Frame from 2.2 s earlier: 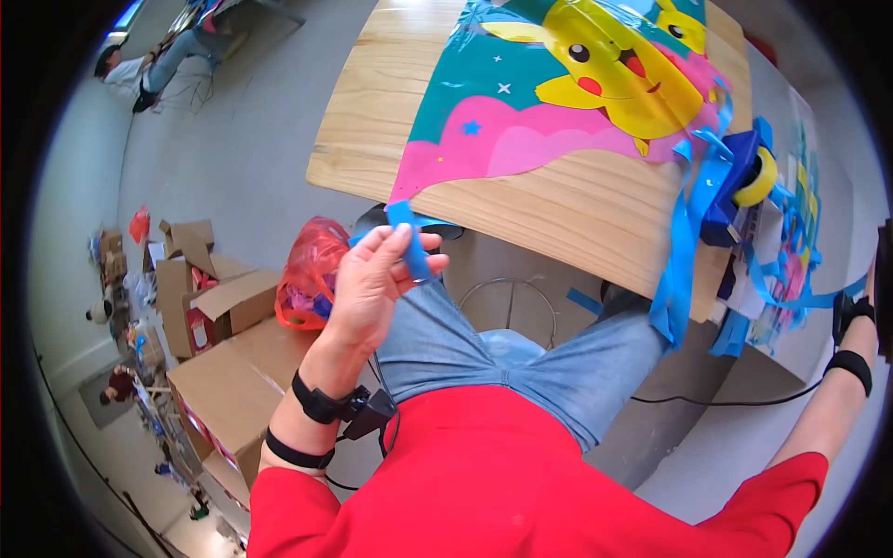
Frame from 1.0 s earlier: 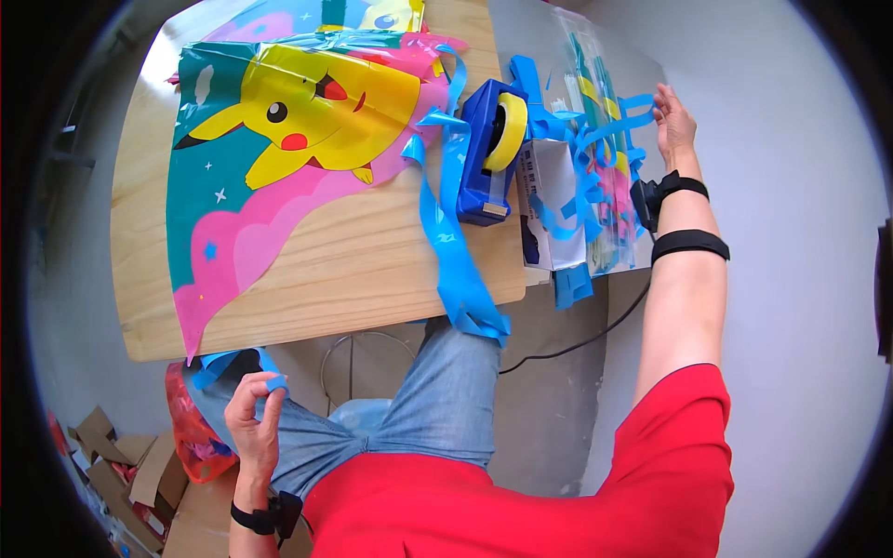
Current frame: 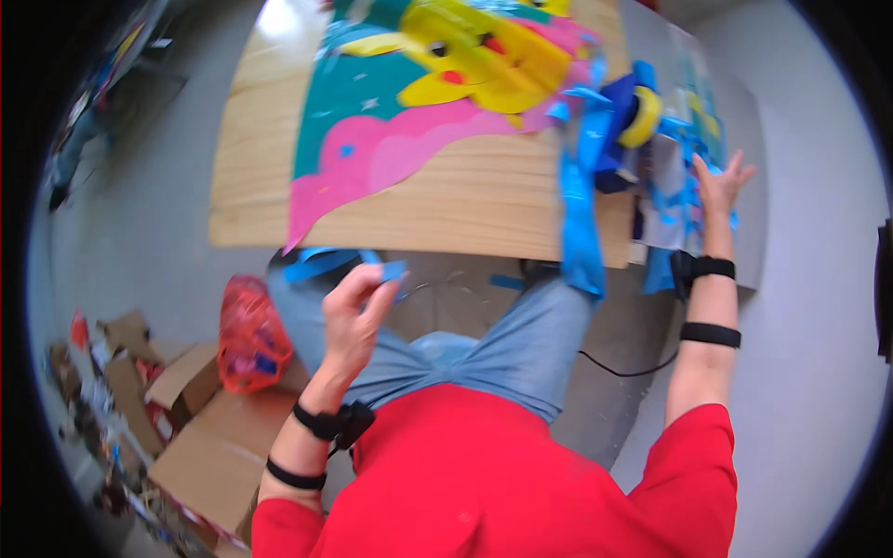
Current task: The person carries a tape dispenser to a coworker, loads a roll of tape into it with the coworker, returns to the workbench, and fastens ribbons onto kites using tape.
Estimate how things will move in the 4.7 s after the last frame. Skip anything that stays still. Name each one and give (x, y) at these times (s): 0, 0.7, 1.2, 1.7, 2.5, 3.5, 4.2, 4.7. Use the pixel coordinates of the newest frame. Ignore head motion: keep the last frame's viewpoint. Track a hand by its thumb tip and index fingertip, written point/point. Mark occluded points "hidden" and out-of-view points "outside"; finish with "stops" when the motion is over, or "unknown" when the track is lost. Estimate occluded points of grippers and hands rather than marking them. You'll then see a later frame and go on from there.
blue ribbon strip: (342, 258) (304, 259) (352, 263) (372, 277) (334, 268) (316, 270) stops
left hand: (391, 285)/(397, 282) (344, 291)/(346, 275) (378, 310)/(356, 241) (376, 313)/(400, 313) (287, 278)/(281, 254) (298, 261)/(300, 232) (289, 257)/(300, 228) (301, 267)/(304, 240)
right hand: (706, 154)/(732, 145) (366, 286)/(367, 282) (418, 274)/(410, 281) (398, 219)/(390, 240) (332, 256)/(334, 257) (314, 261)/(318, 266) (324, 234)/(313, 222) (329, 237)/(309, 223)

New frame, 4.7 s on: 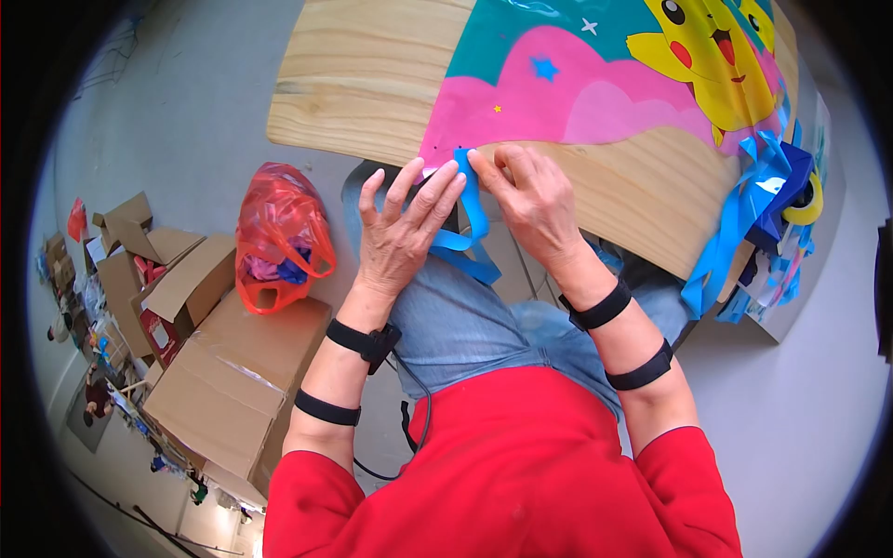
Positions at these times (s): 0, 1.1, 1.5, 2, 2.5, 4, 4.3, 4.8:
blue ribbon strip: (476, 223) (466, 210) (462, 217) (477, 227) (473, 240) (479, 244) (479, 248) (473, 249)
left hand: (435, 208)/(459, 175) (428, 196)/(459, 162) (437, 194)/(468, 157) (452, 205)/(492, 169) (451, 209)/(494, 175) stops
right hand: (499, 182)/(479, 155) (495, 171)/(487, 137) (494, 181)/(497, 159) (499, 180)/(504, 165) (767, 270)/(772, 259) (772, 259)/(771, 256) (767, 279)/(753, 263) (767, 253)/(764, 249)

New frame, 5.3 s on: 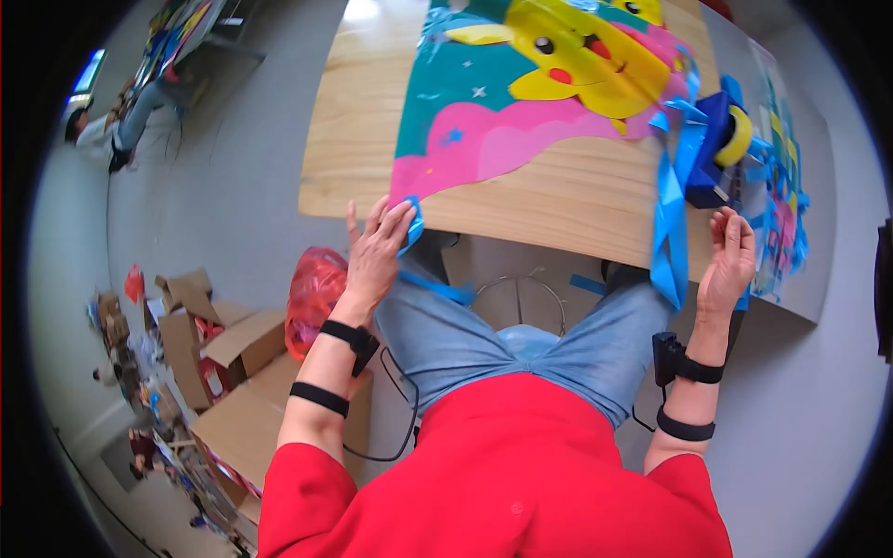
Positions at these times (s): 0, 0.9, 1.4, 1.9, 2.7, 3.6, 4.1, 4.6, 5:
blue ribbon strip: (412, 248) (391, 228) (389, 229) (390, 228) (392, 230) (392, 229) (422, 251) (443, 260) (426, 252)
left hand: (389, 240)/(411, 208) (391, 237)/(404, 208) (392, 235)/(403, 210) (394, 236)/(403, 210) (393, 236)/(403, 209) (384, 232)/(398, 210) (391, 232)/(415, 202) (441, 251)/(423, 202) (409, 192)/(380, 192)
right hand: (735, 219)/(730, 214) (416, 188)/(414, 184) (412, 192)/(410, 189) (410, 193)/(407, 192) (407, 183)/(402, 179) (414, 198)/(411, 182) (437, 235)/(437, 221) (694, 267)/(719, 253) (582, 242)/(591, 211)

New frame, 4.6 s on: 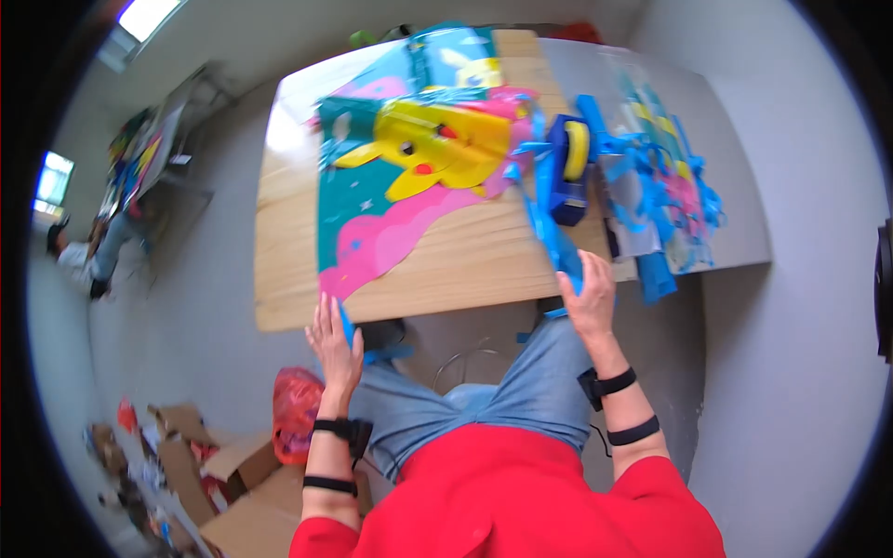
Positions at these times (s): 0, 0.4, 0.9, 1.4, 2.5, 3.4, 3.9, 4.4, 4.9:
Pikachu kite with blue tail: (423, 148) (423, 148) (423, 148) (424, 150) (414, 162) (373, 229) (334, 272) (320, 269) (273, 293)
blue ribbon strip: (350, 335) (336, 331) (336, 331) (336, 331) (332, 338) (248, 387) (219, 412) (190, 403) (148, 406)
left hand: (356, 332)/(333, 298) (332, 296)/(313, 301) (322, 302)/(319, 303) (330, 306)/(325, 309) (318, 330)/(338, 332) (238, 375)/(241, 375) (204, 400)/(210, 398) (174, 393)/(175, 385) (136, 395)/(136, 384)
right hand: (565, 274)/(585, 252) (456, 294)/(453, 267) (412, 298)/(408, 278) (370, 313)/(367, 298) (345, 334)/(346, 332) (484, 258)/(485, 254) (496, 203)/(498, 197) (392, 251)/(390, 237) (321, 259)/(323, 230)

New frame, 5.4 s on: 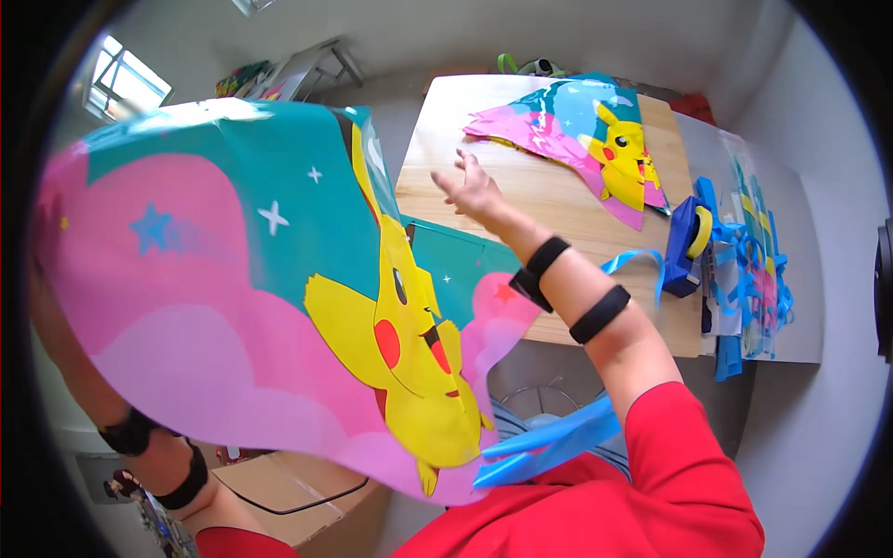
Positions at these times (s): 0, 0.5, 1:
Pikachu kite with blue tail: (398, 307) (413, 296) (517, 250)
blue ribbon strip: (198, 365) (118, 370) (284, 353)
right hand: (428, 178)/(456, 157) (472, 109)/(446, 108) (650, 105)/(636, 97)

